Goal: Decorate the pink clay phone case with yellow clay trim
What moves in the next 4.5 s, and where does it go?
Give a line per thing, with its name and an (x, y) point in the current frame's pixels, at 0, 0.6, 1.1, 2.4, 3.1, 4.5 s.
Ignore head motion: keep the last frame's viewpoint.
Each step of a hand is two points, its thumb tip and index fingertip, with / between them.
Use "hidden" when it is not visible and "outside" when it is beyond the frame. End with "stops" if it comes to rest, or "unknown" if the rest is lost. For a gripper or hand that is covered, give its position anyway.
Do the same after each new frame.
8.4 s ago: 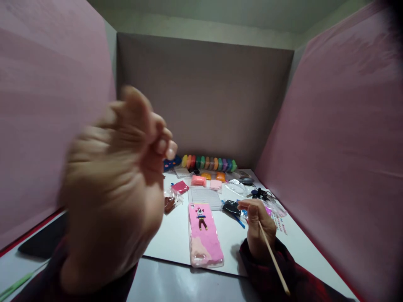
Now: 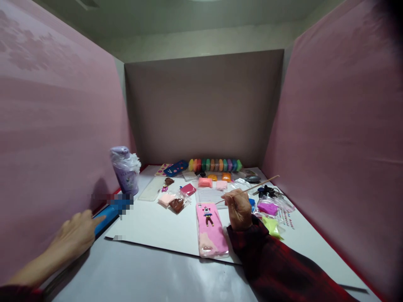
thin wooden stick tool: (247, 190) (251, 190) (251, 190) (254, 187) (257, 199) (229, 233)
left hand: (96, 227)/(106, 222) (164, 218)/(159, 221) (192, 191)/(188, 198) (196, 201)/(192, 205) (201, 199)/(202, 202) (200, 199)/(201, 196)
right hand: (228, 196)/(223, 200) (228, 196)/(223, 199) (229, 197)/(223, 200) (232, 191)/(227, 195) (228, 197)/(222, 199) (221, 205)/(212, 201)

